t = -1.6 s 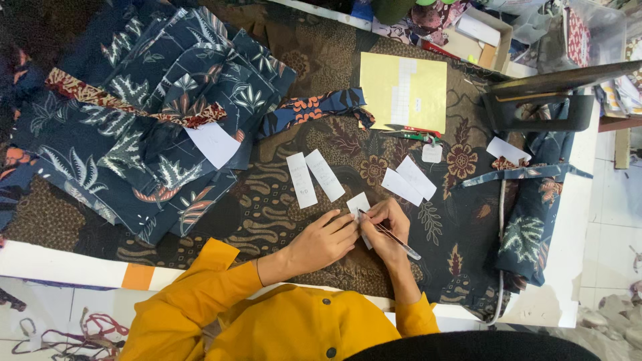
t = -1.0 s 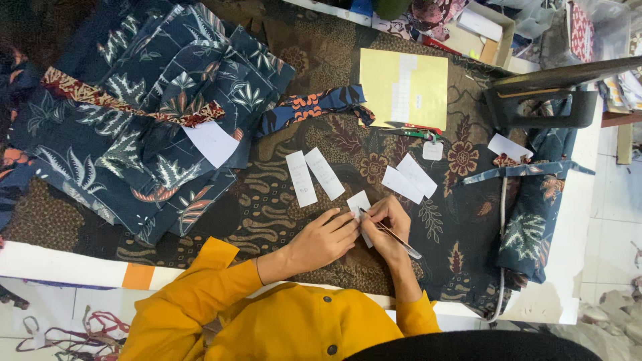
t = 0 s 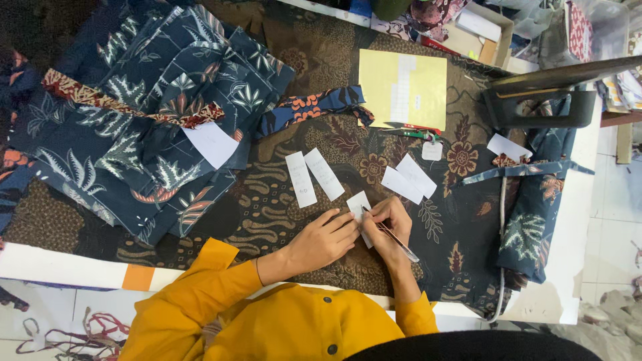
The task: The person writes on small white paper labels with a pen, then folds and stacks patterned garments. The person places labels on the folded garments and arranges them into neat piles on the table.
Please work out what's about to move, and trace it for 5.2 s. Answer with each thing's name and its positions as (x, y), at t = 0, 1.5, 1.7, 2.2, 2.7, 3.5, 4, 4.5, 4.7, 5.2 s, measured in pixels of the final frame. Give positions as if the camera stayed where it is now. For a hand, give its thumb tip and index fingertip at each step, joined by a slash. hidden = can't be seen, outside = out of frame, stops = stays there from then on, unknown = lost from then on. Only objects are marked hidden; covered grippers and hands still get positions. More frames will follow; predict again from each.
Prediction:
red-striped pen: (391, 236) (391, 241) (388, 242) (389, 238) (392, 240) (406, 236) (389, 243) stops

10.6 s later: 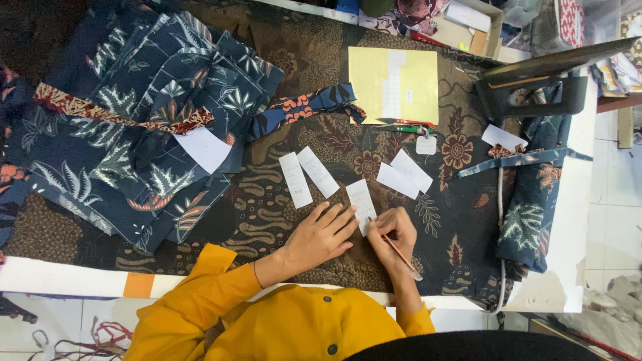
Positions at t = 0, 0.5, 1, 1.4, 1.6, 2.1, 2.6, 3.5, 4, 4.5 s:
red-striped pen: (395, 249) (398, 256) (373, 254) (359, 217) (385, 221) (390, 206) (379, 223) (403, 225) stops
white paper label: (362, 207) (364, 205) (357, 201) (348, 163) stops
white paper label: (397, 182) (397, 182) (397, 182) (397, 182) (396, 180) (394, 177) (378, 208) (374, 209) stops
right hand: (369, 221)/(382, 232) (378, 224)/(387, 229) (365, 225)/(366, 212) (354, 190)/(356, 177) (383, 192)/(392, 176) (390, 182)/(401, 170) (374, 205)/(391, 200) (370, 214)/(380, 215) stops

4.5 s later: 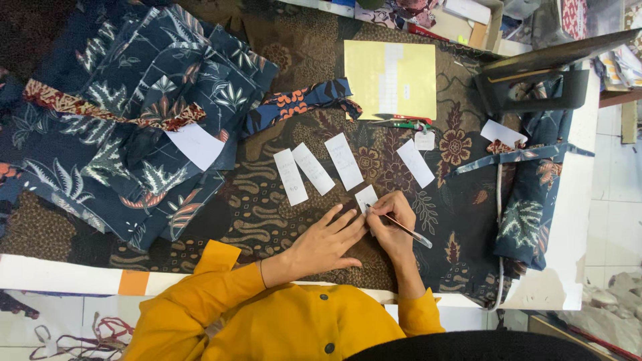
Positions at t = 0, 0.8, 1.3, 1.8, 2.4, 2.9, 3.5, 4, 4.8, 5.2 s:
red-striped pen: (399, 226) (402, 226) (402, 228) (404, 228) (406, 225) (402, 231) (405, 233) (403, 234) (405, 233) (402, 238)

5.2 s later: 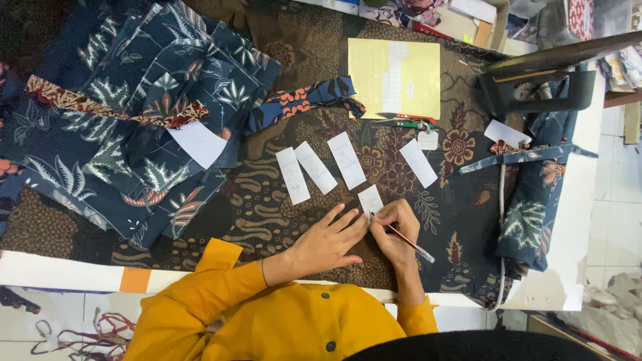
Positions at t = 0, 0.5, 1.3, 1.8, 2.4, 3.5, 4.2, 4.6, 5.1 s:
red-striped pen: (403, 238) (407, 240) (408, 240) (407, 240) (414, 243) (409, 246) (409, 247) (412, 247) (414, 249)
right hand: (373, 217)/(384, 222) (374, 221)/(385, 228) (375, 218)/(387, 227) (378, 217)/(388, 225) (387, 216)/(396, 223) (377, 224)/(388, 232) (377, 224)/(389, 231) (380, 222)/(392, 230) (387, 222)/(396, 230)

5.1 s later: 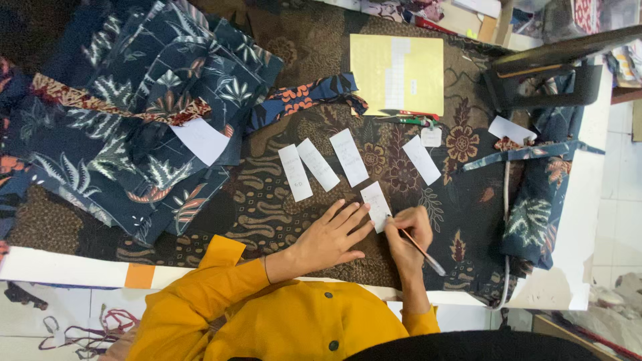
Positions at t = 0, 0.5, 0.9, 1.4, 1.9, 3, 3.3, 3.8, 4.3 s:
red-striped pen: (416, 246) (381, 264) (379, 236) (372, 220) (425, 203) (441, 205) stops
white paper label: (378, 207) (381, 205) (386, 178) (375, 154) (370, 154) (370, 154) (370, 154) (367, 157) (357, 161)
green and red thread snips: (411, 118) (411, 118) (411, 118) (411, 118) (411, 118) (411, 118) (394, 132) (371, 152) (384, 162)
left hand: (363, 257)/(371, 222) (364, 255)/(372, 220) (363, 252)/(368, 219) (363, 249)/(365, 214) (359, 249)/(363, 214) (332, 164)/(333, 147) (339, 150)/(334, 121) (340, 147)/(333, 131) (341, 136)/(344, 124)
right hand: (390, 219)/(399, 227) (382, 229)/(389, 214) (384, 199)/(390, 185) (379, 179)/(384, 161) (436, 181)/(434, 170) (417, 127)/(416, 110) (414, 115)/(415, 105) (361, 155)/(378, 144) (363, 151)/(364, 147)

